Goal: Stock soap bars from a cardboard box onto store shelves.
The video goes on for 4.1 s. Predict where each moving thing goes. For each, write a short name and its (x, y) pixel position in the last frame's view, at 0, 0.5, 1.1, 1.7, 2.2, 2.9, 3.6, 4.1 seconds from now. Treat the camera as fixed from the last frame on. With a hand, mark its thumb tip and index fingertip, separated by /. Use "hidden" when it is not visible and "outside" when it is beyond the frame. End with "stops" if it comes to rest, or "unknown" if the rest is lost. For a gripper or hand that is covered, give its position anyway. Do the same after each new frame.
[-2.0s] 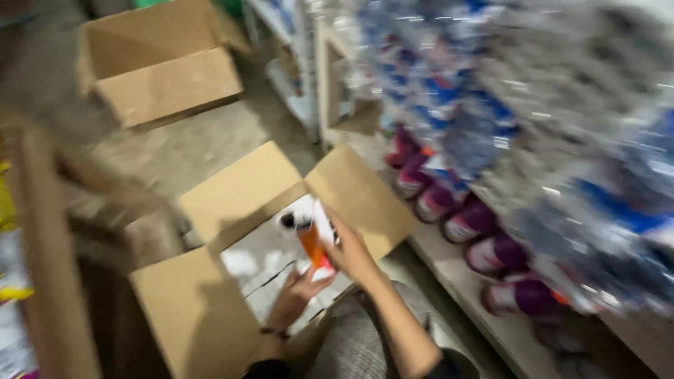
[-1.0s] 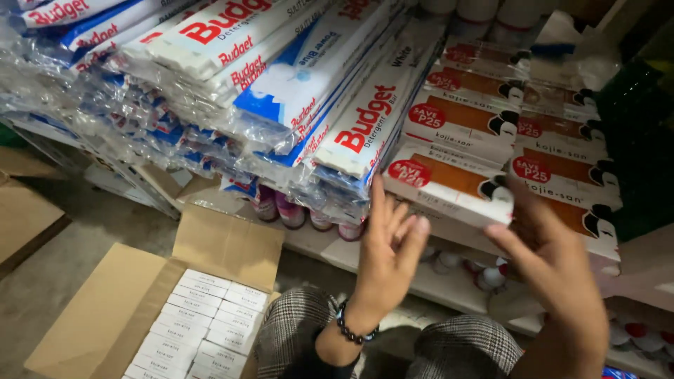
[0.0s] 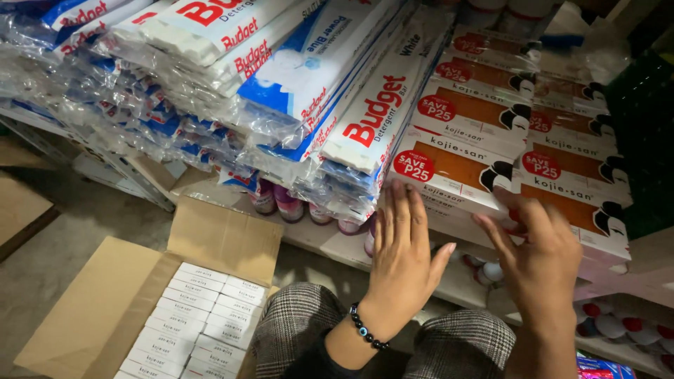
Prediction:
white and orange Kojie-san soap box: hidden hidden hidden hidden (209, 363) (197, 360) (191, 367) (206, 335)
left hand: (453, 246)/(410, 189) (445, 246)/(413, 187) (346, 296)/(341, 264) outside (185, 362)/(183, 349) (185, 361)/(182, 356) (181, 356)/(162, 358) (157, 353)/(161, 322)
right hand: (478, 219)/(505, 196) (486, 219)/(506, 196) (367, 294)/(367, 279) (209, 342)/(200, 342) (229, 349)/(220, 350) (204, 360)/(203, 342) (216, 335)/(200, 328) (254, 338)/(247, 298)

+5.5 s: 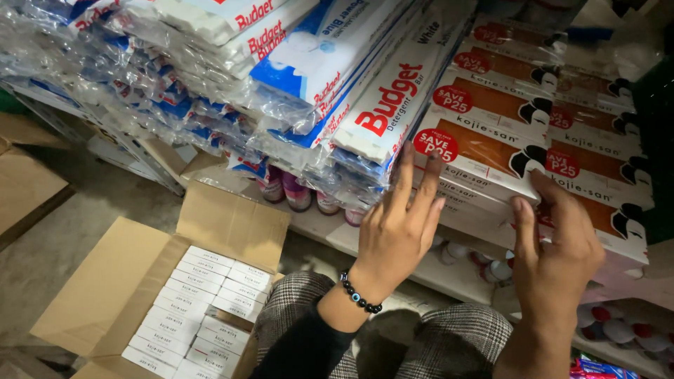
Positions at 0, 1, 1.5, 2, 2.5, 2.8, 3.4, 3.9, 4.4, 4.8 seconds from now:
white and orange Kojie-san soap box: (479, 154) hidden hidden hidden hidden hidden hidden (463, 151) stops
white and orange Kojie-san soap box: hidden hidden (194, 344) (205, 344) (201, 340) (167, 337) (256, 306) (348, 293) (362, 300) (359, 284)
white and orange Kojie-san soap box: hidden hidden (207, 333) (213, 333) (207, 329) (178, 324) (295, 299) (414, 298) (423, 299) (423, 295)
left hand: (441, 202)/(435, 156) (249, 293)/(244, 278) (175, 341)/(182, 345) (204, 343)/(212, 350) (198, 334)/(223, 332) (174, 327)/(190, 327) (257, 306)/(297, 283) (321, 292)/(355, 280) (346, 300)/(365, 285) (355, 298)/(352, 278)
right hand: (518, 198)/(542, 176) (246, 298)/(237, 285) (226, 326)/(223, 326) (234, 334)/(231, 329) (232, 346)/(228, 324) (201, 335)/(201, 317) (300, 278)/(314, 238) (437, 273)/(423, 267) (448, 276)/(428, 275) (453, 281)/(438, 272)

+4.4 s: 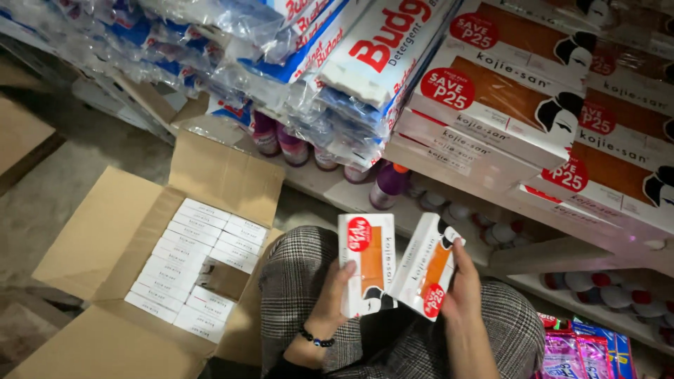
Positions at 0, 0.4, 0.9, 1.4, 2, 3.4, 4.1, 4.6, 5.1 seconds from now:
white and orange Kojie-san soap box: (368, 264) (364, 248) (392, 259) (445, 273) (540, 314) (532, 335) (515, 286) hidden hidden
white and orange Kojie-san soap box: (429, 265) (429, 261) (432, 268) (491, 297) (535, 333) (526, 353) (504, 314) (484, 331) (478, 326)
left hand: (351, 263)/(371, 249) (359, 262)/(357, 241) (387, 276)/(390, 267) (462, 326)/(426, 274) (495, 335)/(497, 281) (482, 343)/(488, 297) (461, 310)/(465, 284) (440, 319)/(444, 299) (436, 314)/(440, 296)
right hand: (457, 243)/(436, 241) (462, 248)/(446, 239) (474, 252)/(446, 241) (553, 307)/(529, 274) (559, 358)/(587, 315) (553, 377)/(580, 339) (546, 349)/(560, 317) outside outside

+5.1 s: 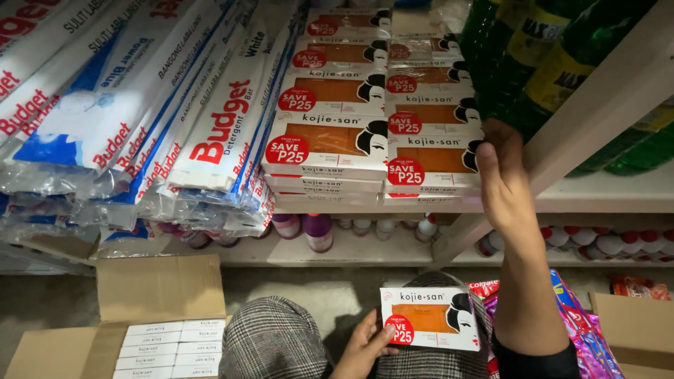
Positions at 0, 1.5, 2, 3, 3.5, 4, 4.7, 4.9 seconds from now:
white and orange Kojie-san soap box: hidden (448, 292) (452, 243) (465, 73) (432, 33) (428, 48) (420, 73) (420, 75)
white and orange Kojie-san soap box: (430, 319) (451, 323) (451, 317) (474, 28) outside (432, 13) (423, 39) (418, 47)
left hand: (390, 327)/(391, 307) (415, 341)/(399, 307) (412, 339)/(397, 308) (398, 64)/(400, 59) (395, 17)/(392, 25) (404, 54)/(412, 24) (392, 56)/(400, 46) (393, 59)/(398, 51)
right hand: (486, 145)/(487, 129) (488, 336)/(497, 300) (493, 338)/(498, 303) (532, 39)/outside (466, 0)/outside (446, 9)/outside (450, 41)/(463, 30) (440, 69)/(441, 60)

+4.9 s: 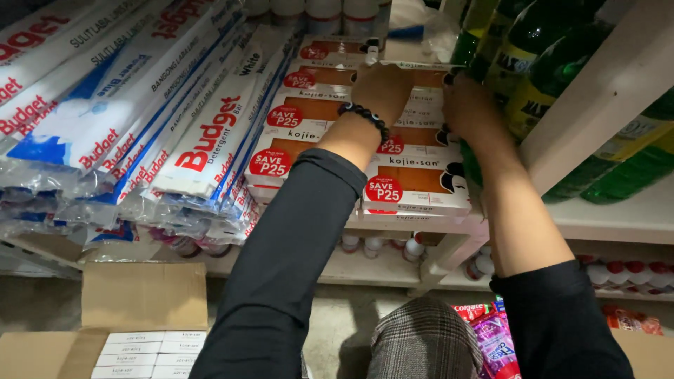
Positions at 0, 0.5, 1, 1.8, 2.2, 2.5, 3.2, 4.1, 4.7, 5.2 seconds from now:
white and orange Kojie-san soap box: (423, 80) (421, 76) (422, 77) (424, 77) (388, 57) stops
white and orange Kojie-san soap box: hidden hidden hidden hidden hidden hidden outside outside outside (69, 352)
white and orange Kojie-san soap box: hidden hidden hidden hidden hidden hidden outside outside outside (136, 370)
left hand: (398, 90)/(403, 83) (396, 91)/(398, 81) (395, 97)/(411, 77) (393, 96)/(414, 79) (327, 244)/(325, 187) (176, 362)/(171, 344) outside outside outside (113, 376)/(121, 353)
right hand: (445, 102)/(446, 92) (450, 105)/(440, 77) (454, 94)/(442, 74) (454, 79)/(459, 60) (391, 194)/(387, 180) (189, 350)/(176, 341) outside outside outside outside/(137, 336)

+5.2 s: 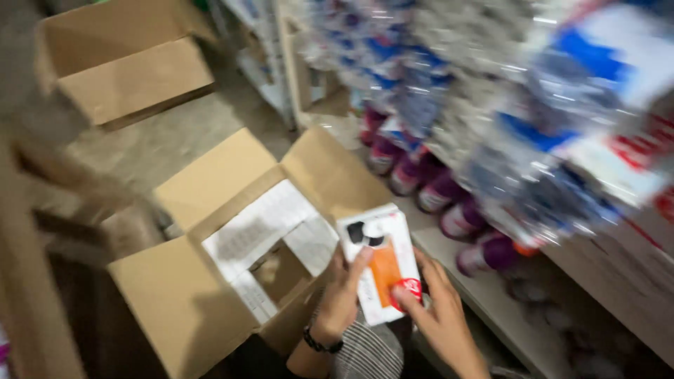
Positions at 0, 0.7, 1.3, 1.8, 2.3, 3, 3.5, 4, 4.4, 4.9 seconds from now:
white and orange Kojie-san soap box: (364, 219) (445, 297) (434, 294) (435, 279) (434, 276) (439, 306) (438, 314) (440, 332) (422, 318) (453, 307)
white and orange Kojie-san soap box: (382, 267) (505, 318) (500, 319) (465, 319) (461, 326) (429, 323) (441, 333) (432, 349) (414, 334) (434, 343)
left hand: (357, 251)/(360, 237) (416, 277)/(428, 270) (417, 277)/(419, 263) (407, 272)/(422, 261) (405, 276)/(425, 262) (399, 297)/(399, 275) (398, 297)/(403, 293) (397, 343)/(390, 294) (374, 324)/(372, 287) (398, 337)/(398, 289)
right hand: (396, 292)/(408, 250) (532, 326)/(512, 310) (516, 345)/(513, 317) (503, 335)/(492, 322) (490, 341)/(472, 325) (456, 343)/(485, 312) (454, 346)/(480, 308) (470, 369)/(498, 331) (454, 365)/(479, 329) (468, 377)/(489, 344)

